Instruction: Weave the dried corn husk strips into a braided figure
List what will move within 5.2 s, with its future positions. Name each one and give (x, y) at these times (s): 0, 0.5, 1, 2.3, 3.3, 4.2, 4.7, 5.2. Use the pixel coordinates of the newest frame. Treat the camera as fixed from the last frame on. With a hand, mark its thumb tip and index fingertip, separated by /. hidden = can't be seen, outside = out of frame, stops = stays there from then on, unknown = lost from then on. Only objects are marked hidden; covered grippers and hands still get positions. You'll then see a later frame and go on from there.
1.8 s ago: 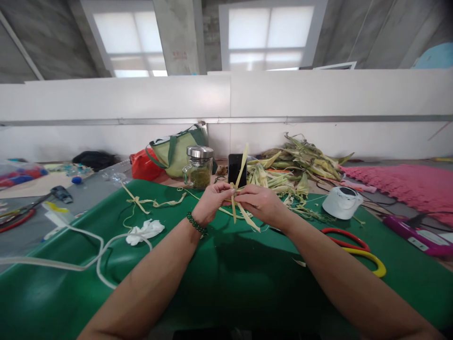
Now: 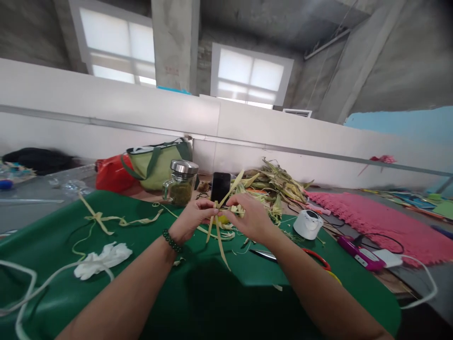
partly woven corn husk figure: (217, 210) (221, 214) (222, 216) (221, 216) (222, 216) (227, 227) (224, 224) (223, 220)
left hand: (222, 211)/(217, 209) (226, 215)/(223, 216) (227, 220)/(224, 219) (227, 218)/(222, 222) (228, 219)/(222, 222) (231, 229)/(225, 234) (230, 227)/(226, 231) (228, 222)/(223, 228)
right hand: (223, 211)/(228, 209) (224, 211)/(225, 213) (231, 208)/(231, 208) (235, 195)/(234, 220) (230, 214)/(225, 215) (229, 218)/(229, 234) (237, 230)/(228, 229) (232, 222)/(230, 223)

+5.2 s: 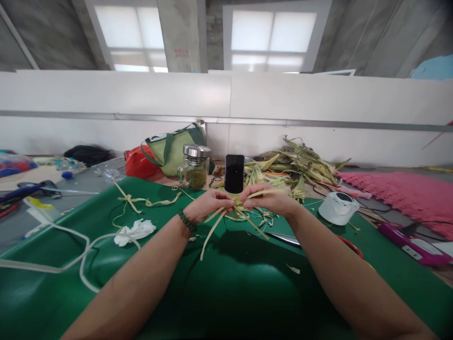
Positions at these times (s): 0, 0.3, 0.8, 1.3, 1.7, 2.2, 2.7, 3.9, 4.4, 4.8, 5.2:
partly woven corn husk figure: (234, 202) (236, 202) (238, 207) (236, 207) (234, 207) (234, 206) (234, 205) (236, 205) (235, 207) (229, 198) (228, 193)
left hand: (239, 204)/(235, 209) (241, 205)/(236, 209) (244, 213)/(238, 216) (241, 211)/(237, 215) (238, 210)/(235, 213) (238, 209)/(240, 210) (240, 212)/(240, 209) (240, 203)/(240, 209) (241, 207)/(238, 212) (236, 194)/(230, 195) (236, 188)/(229, 191)
right hand: (242, 204)/(241, 205) (241, 200)/(245, 208) (240, 209)/(245, 214) (240, 204)/(245, 215) (234, 209)/(242, 204) (232, 206)/(239, 200) (233, 202)/(238, 197) (237, 217)/(231, 200) (236, 219)/(230, 200) (234, 205)/(230, 202) (232, 206)/(225, 207)

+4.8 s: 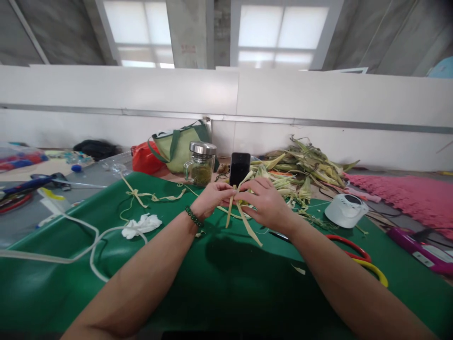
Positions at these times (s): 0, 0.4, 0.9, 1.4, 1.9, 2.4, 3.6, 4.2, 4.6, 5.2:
partly woven corn husk figure: (235, 195) (234, 191) (235, 192) (237, 193) (239, 196) (239, 195) (235, 190) (234, 187) (232, 186) (236, 188)
left hand: (242, 192)/(236, 193) (242, 186)/(234, 188) (242, 189)/(237, 189) (243, 191)/(239, 192) (245, 203)/(245, 201) (244, 199)/(244, 197) (242, 187)/(237, 189) (239, 184)/(237, 183) (238, 183)/(235, 180) (244, 188)/(238, 184)
right hand: (240, 203)/(236, 199) (238, 203)/(231, 204) (238, 203)/(234, 201) (246, 187)/(247, 191) (242, 191)/(245, 196) (241, 195)/(245, 200) (233, 198)/(239, 213) (227, 211)/(238, 220) (227, 219)/(235, 226) (237, 191)/(238, 195)

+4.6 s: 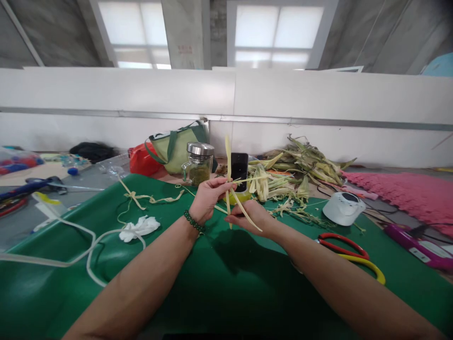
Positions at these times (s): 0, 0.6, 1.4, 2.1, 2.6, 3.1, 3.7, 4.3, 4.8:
partly woven corn husk figure: (230, 187) (234, 189) (241, 197) (240, 197) (240, 199) (239, 199) (240, 197) stops
left hand: (236, 183)/(233, 180) (242, 189)/(236, 184) (246, 203)/(241, 185) (244, 200)/(243, 199) (244, 203)/(245, 201) (245, 203)/(242, 202) (243, 199)/(241, 198) (241, 197)/(240, 194) (241, 195)/(239, 192)
right hand: (226, 220)/(234, 227) (235, 192)/(236, 195) (239, 197)/(244, 202) (241, 193)/(243, 198) (239, 194)/(243, 198) (239, 195)/(241, 199) (242, 188)/(245, 197) (250, 181)/(254, 197) (266, 167)/(261, 183)

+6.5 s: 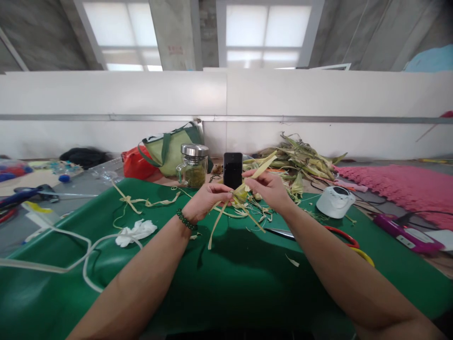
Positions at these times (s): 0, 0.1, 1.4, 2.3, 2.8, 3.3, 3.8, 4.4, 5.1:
partly woven corn husk figure: (233, 194) (233, 194) (235, 195) (237, 200) (238, 203) (239, 202) (238, 201) stops
left hand: (236, 196)/(235, 194) (236, 197)/(235, 194) (241, 196)/(238, 195) (246, 200)/(243, 200) (245, 204)/(243, 202) (243, 204)/(245, 202) (244, 203)/(242, 200) (242, 203)/(242, 198) (242, 196)/(239, 196)
right hand: (245, 181)/(243, 177) (248, 178)/(246, 177) (243, 194)/(236, 191) (237, 197)/(241, 200) (239, 204)/(241, 203) (240, 199)/(242, 201) (239, 195)/(239, 192) (239, 196)/(238, 188) (239, 194)/(239, 193)

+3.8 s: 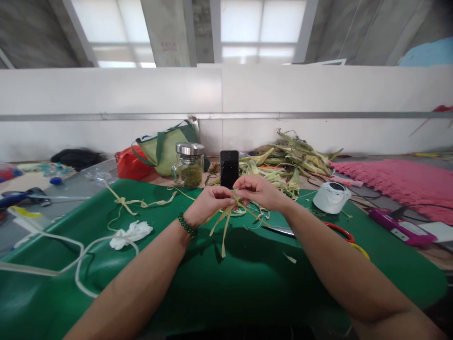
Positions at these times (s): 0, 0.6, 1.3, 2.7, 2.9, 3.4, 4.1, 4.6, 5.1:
partly woven corn husk figure: (234, 200) (233, 200) (234, 197) (230, 191) stops
left hand: (240, 202)/(238, 199) (238, 202)/(238, 197) (238, 195)/(236, 194) (233, 192)/(230, 188) (230, 188)/(226, 185) (231, 188)/(227, 184) (231, 188)/(227, 184) stops
right hand: (235, 193)/(235, 190) (235, 194)/(234, 186) (235, 193)/(235, 192) (239, 184)/(236, 184) (241, 191)/(229, 191) (226, 203)/(224, 204) (228, 199)/(224, 202) (236, 178)/(240, 183) (244, 174)/(240, 180)

